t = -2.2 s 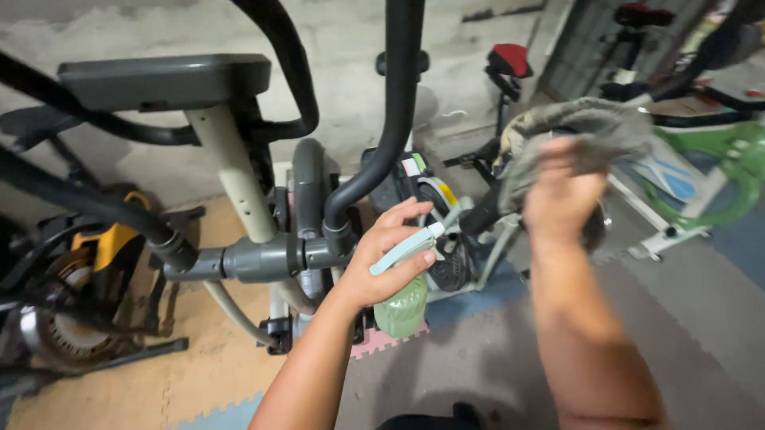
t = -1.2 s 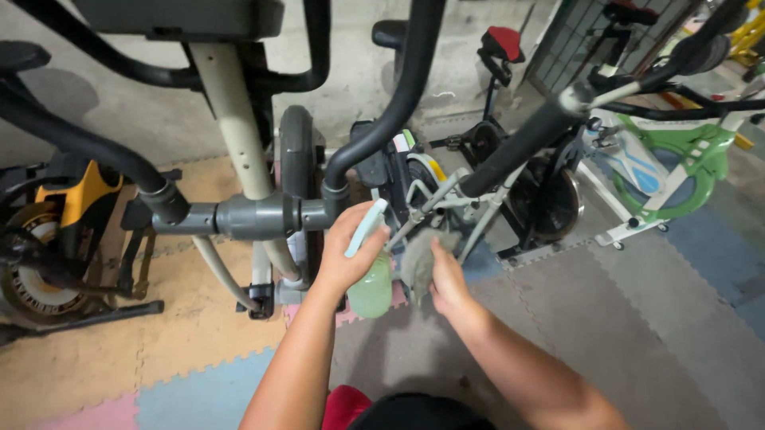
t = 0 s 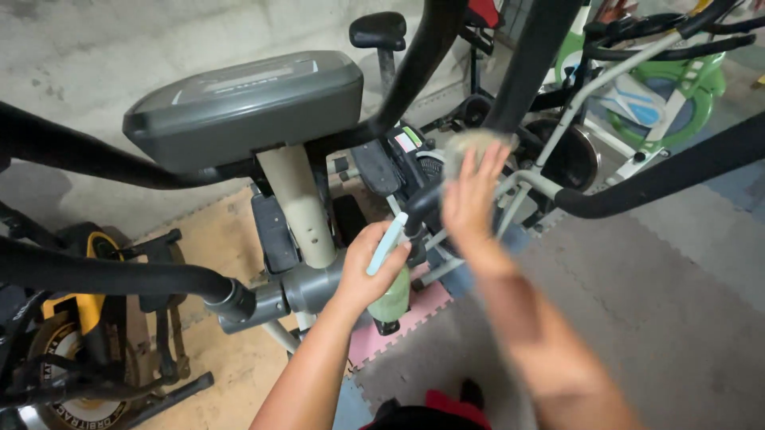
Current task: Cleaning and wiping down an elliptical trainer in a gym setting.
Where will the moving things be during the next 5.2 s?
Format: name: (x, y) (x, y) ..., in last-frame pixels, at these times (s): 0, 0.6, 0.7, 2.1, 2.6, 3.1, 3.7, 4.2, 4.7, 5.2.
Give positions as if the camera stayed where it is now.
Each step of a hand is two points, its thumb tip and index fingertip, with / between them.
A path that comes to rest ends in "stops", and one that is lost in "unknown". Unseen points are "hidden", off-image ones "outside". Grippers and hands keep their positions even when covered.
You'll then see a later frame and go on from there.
green spray bottle with light blue trigger: (388, 281) (394, 275) (393, 272) (378, 290) (370, 298) (353, 307) (361, 300) (368, 312) (363, 315) (361, 317)
gray cleaning cloth: (473, 150) (476, 204) (467, 197) (424, 225) (458, 169) (438, 203) (427, 211) (500, 204) (410, 250) (438, 207)
left hand: (405, 247)/(400, 230) (427, 230)/(418, 221) (429, 230)/(420, 222) (400, 242)/(393, 237) (389, 251)/(387, 242) (374, 259)/(369, 249) (373, 259)/(374, 249) (382, 269)/(381, 253) (383, 269)/(378, 256) (382, 274)/(377, 259)
right hand: (445, 183)/(467, 148) (500, 211)/(482, 206) (493, 200)/(471, 193) (409, 231)/(430, 212) (430, 215)/(446, 173) (408, 234)/(437, 215) (409, 247)/(408, 238) (478, 210)/(507, 187) (394, 256)/(424, 238) (467, 186)/(452, 181)

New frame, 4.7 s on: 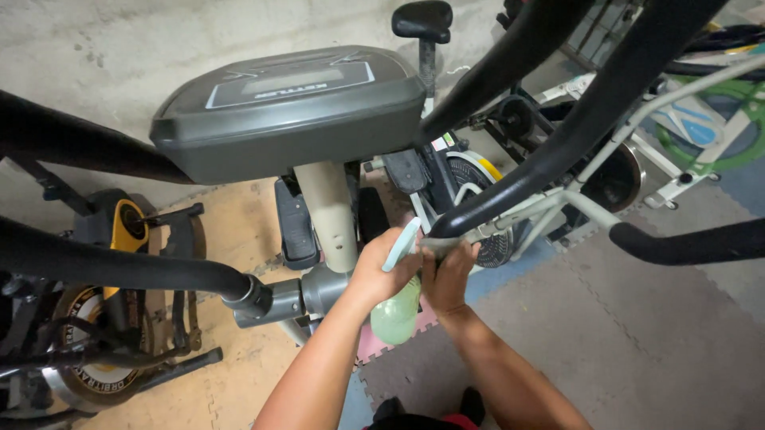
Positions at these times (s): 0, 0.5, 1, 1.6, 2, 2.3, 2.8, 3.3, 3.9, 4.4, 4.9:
green spray bottle with light blue trigger: (396, 301) (394, 303) (403, 294) (407, 295) (409, 295) (412, 300) (410, 304) (416, 303) (449, 297) (474, 272) (485, 262)
gray cleaning cloth: (445, 245) (481, 204) (468, 216) (474, 209) (459, 237) (530, 175) (486, 197) (507, 184) (497, 187) (531, 149) (536, 144)
left hand: (420, 259)/(415, 246) (418, 263)/(415, 248) (428, 252)/(426, 242) (431, 259)/(430, 242) (433, 254)/(431, 241) (431, 258)/(431, 245) (429, 261)/(430, 249) (437, 261)/(438, 244) (477, 268)/(483, 247) (501, 245)/(507, 222) (518, 231)/(526, 204)
right hand: (429, 249)/(459, 235) (515, 186)/(498, 180) (473, 196)/(489, 194) (454, 202)/(476, 199) (455, 248)/(467, 229) (478, 205)/(516, 169) (446, 236)/(452, 222) (451, 218)/(462, 216) (474, 221)/(471, 199) (508, 193)/(506, 165) (519, 181)/(517, 149)

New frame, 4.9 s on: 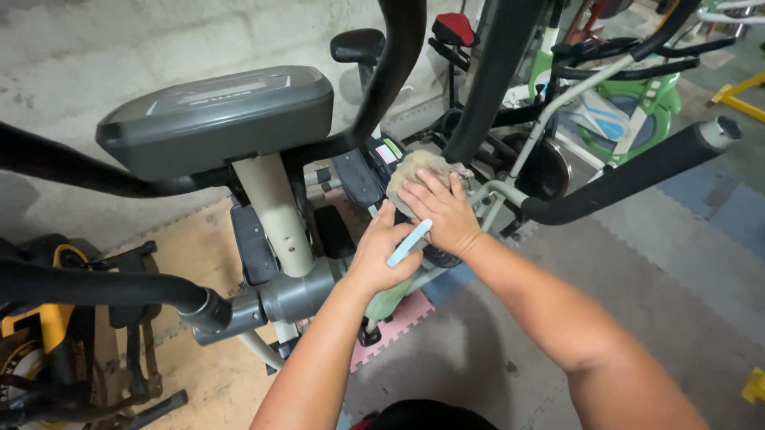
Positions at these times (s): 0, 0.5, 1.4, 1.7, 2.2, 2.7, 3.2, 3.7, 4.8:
green spray bottle with light blue trigger: (390, 289) (387, 271) (339, 241) (343, 238) (349, 234) (372, 219) (377, 223) (381, 222) (390, 219)
gray cleaning cloth: (423, 176) (424, 165) (479, 105) (453, 121) (424, 235) (465, 124) (469, 87) (436, 166) (450, 146)
left hand: (415, 257)/(420, 230) (404, 237)/(405, 223) (368, 213)/(372, 203) (374, 211)/(381, 199) (382, 203)/(387, 190) (399, 191)/(403, 174) (408, 191)/(411, 178) (410, 188)/(412, 172) (416, 183)/(420, 168)
right hand: (415, 209)/(407, 182) (423, 203)/(410, 177) (422, 145)/(445, 147) (418, 160)/(423, 137) (455, 225)/(433, 211) (448, 148)/(469, 118) (501, 102)/(472, 80) (437, 162)/(443, 146) (440, 146)/(453, 142)

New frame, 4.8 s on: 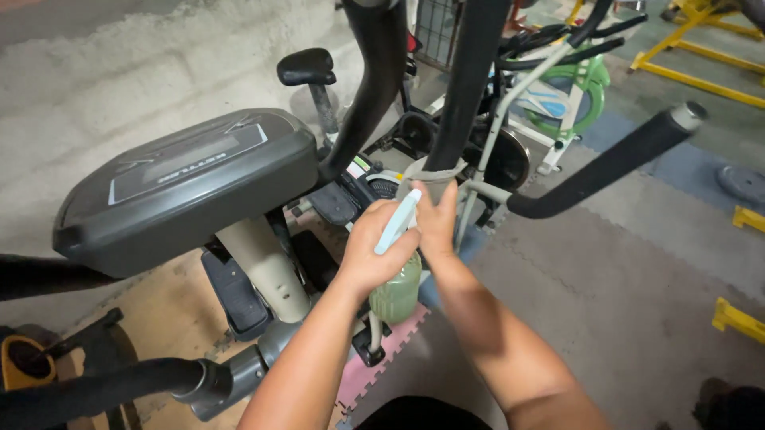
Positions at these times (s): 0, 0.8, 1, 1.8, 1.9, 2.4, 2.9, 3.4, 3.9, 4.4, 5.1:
green spray bottle with light blue trigger: (394, 279) (412, 275) (414, 258) (416, 222) (415, 218) (413, 216) (417, 214) (413, 215) (413, 219) (414, 216) (414, 223)
gray cleaning cloth: (433, 179) outside (469, 8) outside outside outside outside outside outside outside outside
left hand: (414, 237)/(414, 219) (434, 227)/(434, 208) (441, 210)/(441, 192) (441, 171)/(440, 150) (440, 168)/(440, 147) (439, 167)/(440, 149) (446, 165)/(445, 146) (444, 162)/(442, 145) (445, 166)/(443, 149) (442, 165)/(444, 144) (442, 170)/(443, 156)
right hand: (423, 182)/(434, 174) (444, 76)/(438, 46) (448, 95)/(454, 77) (453, 41)/(459, 28) (455, 32)/outside outside outside outside outside (435, 57)/outside outside

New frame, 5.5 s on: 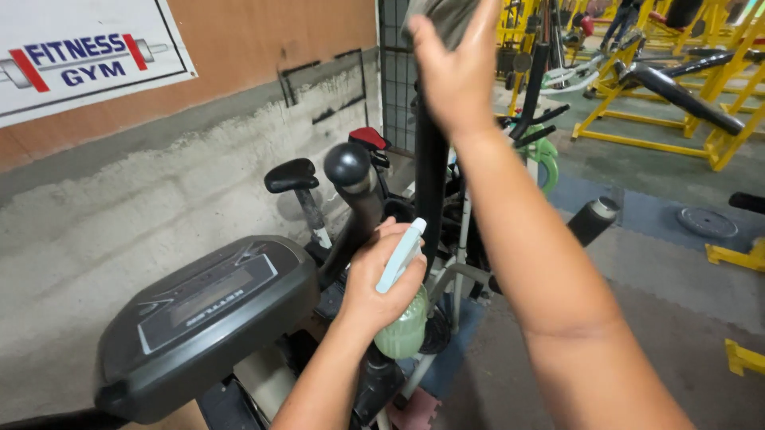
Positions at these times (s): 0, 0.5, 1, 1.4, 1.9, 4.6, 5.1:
green spray bottle with light blue trigger: (400, 313) (401, 306) (395, 312) (393, 308) (398, 309) (428, 294) (421, 299)
gray cleaning cloth: (442, 18) (432, 160) (407, 67) (427, 193) (414, 49) outside outside
left hand: (420, 257)/(419, 246) (416, 253)/(417, 238) (412, 259)/(413, 244) (408, 255)/(411, 240) (412, 259)/(412, 243) (463, 230)/(461, 216) (448, 234)/(446, 216)
right hand: (417, 22)/outside (411, 217)/(411, 199) (415, 96)/(417, 78) (414, 251)/(405, 232) (406, 73)/(430, 23) outside outside

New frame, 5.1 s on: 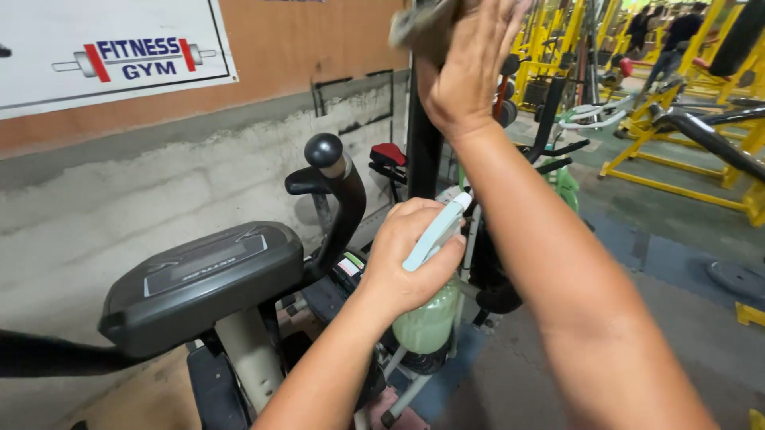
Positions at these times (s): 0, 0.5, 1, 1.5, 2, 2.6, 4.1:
green spray bottle with light blue trigger: (427, 301) (457, 317) (470, 325) (431, 329) (364, 371) (310, 417) (195, 413)
gray cleaning cloth: (428, 26) outside (444, 105) (431, 172) (399, 181) hidden (282, 224)
left hand: (458, 245)/(458, 229) (472, 253)/(468, 238) (465, 266)/(458, 249) (421, 272)/(412, 256) (368, 304)/(361, 286) (313, 352)/(311, 332) (202, 349)/(206, 309)
right hand: (430, 31)/outside (453, 7)/outside (441, 130)/(451, 68) (428, 191)/(440, 125) (359, 192)/(367, 183) (309, 264)/(309, 260) (271, 238)/(283, 214)

